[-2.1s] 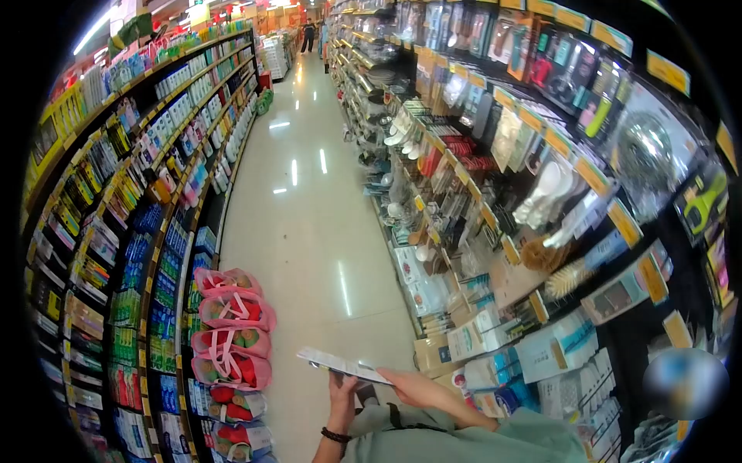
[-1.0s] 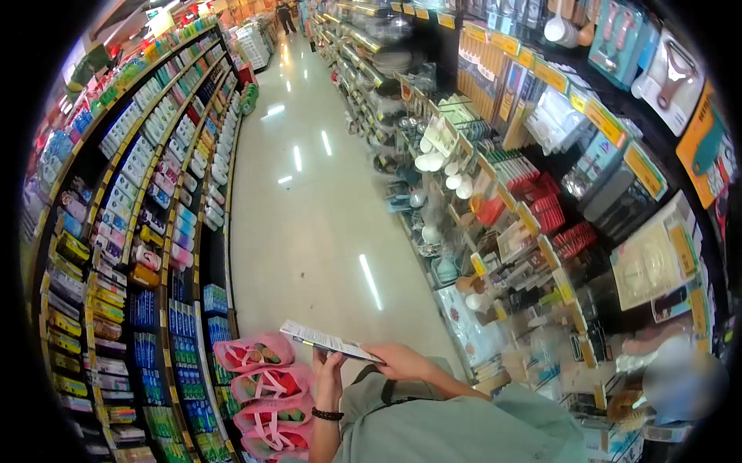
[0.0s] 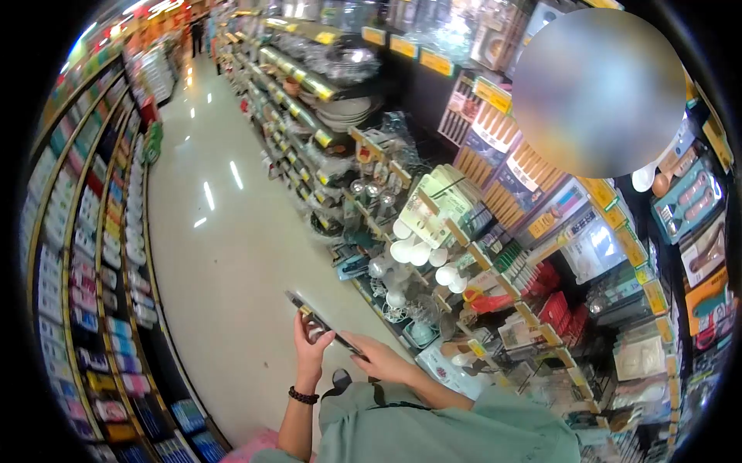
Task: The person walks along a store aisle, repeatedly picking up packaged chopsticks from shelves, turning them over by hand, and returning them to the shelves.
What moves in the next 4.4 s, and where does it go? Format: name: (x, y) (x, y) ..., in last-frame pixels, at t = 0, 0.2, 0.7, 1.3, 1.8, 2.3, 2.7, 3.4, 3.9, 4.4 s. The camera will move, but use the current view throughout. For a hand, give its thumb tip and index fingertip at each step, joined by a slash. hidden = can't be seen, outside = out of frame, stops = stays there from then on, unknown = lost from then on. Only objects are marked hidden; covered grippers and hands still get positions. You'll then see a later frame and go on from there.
pack of black chopsticks with gold bands: (326, 326) (371, 241) (451, 129) (457, 94) (436, 85) (431, 78) (437, 72) (468, 124) (490, 176) hidden
left hand: (333, 333)/(307, 306) (370, 274)/(340, 238) (426, 162)/(412, 126) (436, 127)/(421, 96) (423, 127)/(412, 94) (429, 120)/(421, 88) (446, 115)/(441, 90) (470, 113)/(462, 92) (415, 363)/(424, 367) outside
right hand: (354, 357)/(346, 332) (363, 311)/(365, 286) (387, 209)/(386, 195) (399, 172)/(401, 158) (393, 166)/(397, 157) (404, 155)/(408, 150) (411, 158)/(428, 154) (404, 268)/(410, 258) (410, 394)/(426, 393) outside

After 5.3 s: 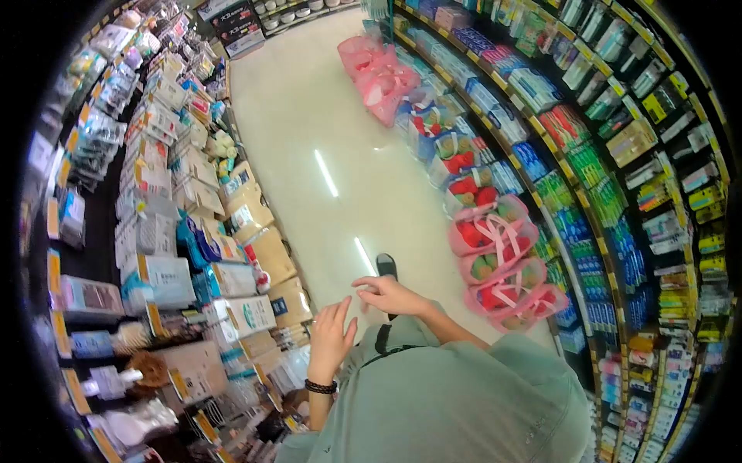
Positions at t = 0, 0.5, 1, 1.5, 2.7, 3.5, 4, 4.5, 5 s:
left hand: (355, 321)/(349, 298) (341, 169)/(337, 150) (306, 95)/(304, 84) (260, 60)/(256, 55) (236, 20)/(236, 16) (226, 6)/(226, 4) outside outside outside
right hand: (361, 295)/(351, 289) (345, 152)/(339, 155) (318, 88)/(317, 91) (268, 55)/(266, 54) (237, 20)/(238, 24) (228, 16)/(227, 19) (223, 3)/(223, 5) (221, 1)/(221, 3) outside

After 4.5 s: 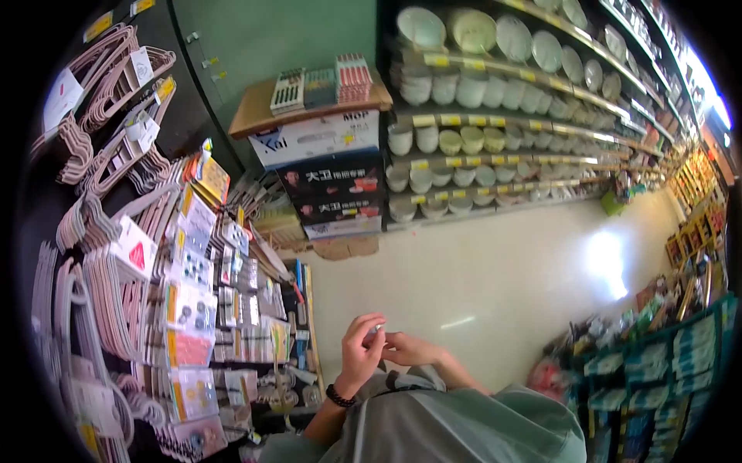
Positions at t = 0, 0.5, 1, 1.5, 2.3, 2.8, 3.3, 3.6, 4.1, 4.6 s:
pack of black chopsticks with gold bands: (288, 90) (288, 90) (288, 90) (288, 91) (274, 197) (390, 359) (387, 450) outside outside outside
left hand: (382, 329)/(385, 321) (307, 190)/(306, 184) (300, 100)/(286, 89) (293, 96)/(274, 83) (323, 204)/(282, 207) (384, 313)/(378, 353) (365, 424)/(369, 455) outside outside outside
right hand: (377, 352)/(368, 342) (328, 194)/(316, 195) (306, 115)/(296, 117) (294, 116)/(284, 114) (294, 198)/(280, 207) (398, 324)/(379, 367) (377, 440)/outside outside outside outside

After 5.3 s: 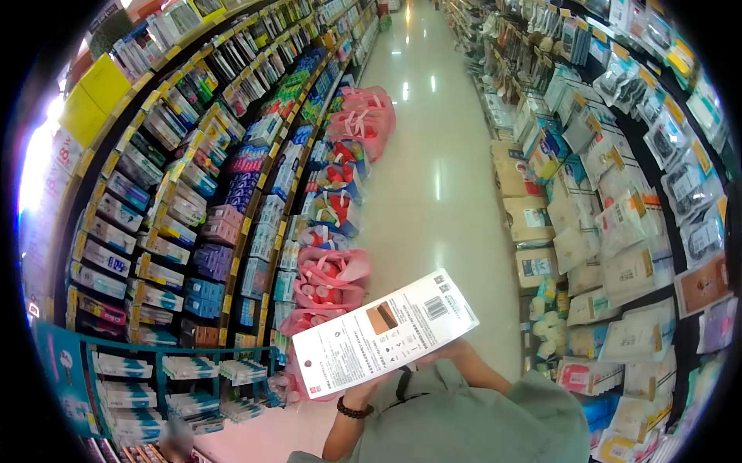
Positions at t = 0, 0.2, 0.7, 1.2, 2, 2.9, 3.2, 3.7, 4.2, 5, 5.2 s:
pack of black chopsticks with gold bands: (385, 332) (381, 299) (335, 157) (368, 117) (419, 58) (427, 27) (438, 19) (450, 16) (447, 4) outside outside
left hand: (392, 370)/(373, 335) (380, 333)/(367, 301) (345, 213)/(344, 193) (354, 154)/(354, 145) (396, 78)/(396, 76) (413, 37)/(415, 35) (424, 28)/(425, 27) (439, 22)/(440, 23) (441, 9)/(440, 9) outside outside
right hand: (414, 357)/(405, 316) (402, 314)/(395, 275) (363, 163)/(371, 137) (401, 132)/(406, 124) (445, 72)/(451, 70) (442, 44)/(450, 39) (451, 35)/(455, 32) (461, 29)/(465, 28) (458, 18)/(460, 18) (469, 7)/(475, 8) (471, 7)/(474, 8)

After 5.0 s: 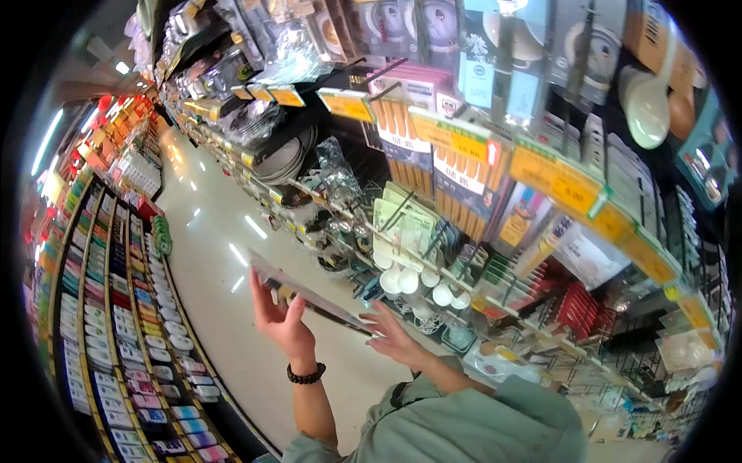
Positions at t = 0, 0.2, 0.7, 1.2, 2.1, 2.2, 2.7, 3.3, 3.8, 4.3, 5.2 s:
pack of black chopsticks with gold bands: (311, 299) (319, 227) (311, 142) (306, 126) (337, 94) (341, 98) (356, 162) hidden hidden hidden hidden
left hand: (299, 295)/(257, 269) (322, 231)/(285, 209) (329, 155)/(295, 131) (324, 139)/(291, 114) (375, 98)/(352, 73) (375, 98)/(353, 73) (383, 369)/(399, 366) outside outside outside unknown
right hand: (371, 341)/(372, 303) (356, 309)/(352, 285) (336, 247)/(340, 220) (331, 226)/(346, 206) (332, 252)/(340, 236) (329, 259)/(336, 245) (387, 382)/(396, 368) outside outside outside unknown

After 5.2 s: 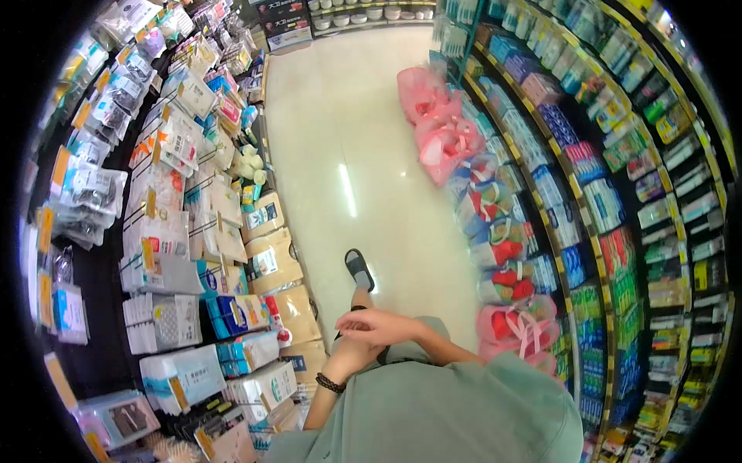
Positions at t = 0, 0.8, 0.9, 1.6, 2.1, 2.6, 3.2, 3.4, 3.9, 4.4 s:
left hand: (380, 341)/(378, 325) (329, 116)/(331, 111) (330, 101)/(332, 95) (325, 30)/(327, 30) (298, 10)/(299, 9) (291, 6)/(293, 7) outside outside outside outside
right hand: (347, 336)/(338, 329) (319, 92)/(313, 95) (326, 80)/(321, 83) (325, 26)/(321, 29) (298, 5)/(296, 8) (292, 3)/(291, 5) outside outside outside outside

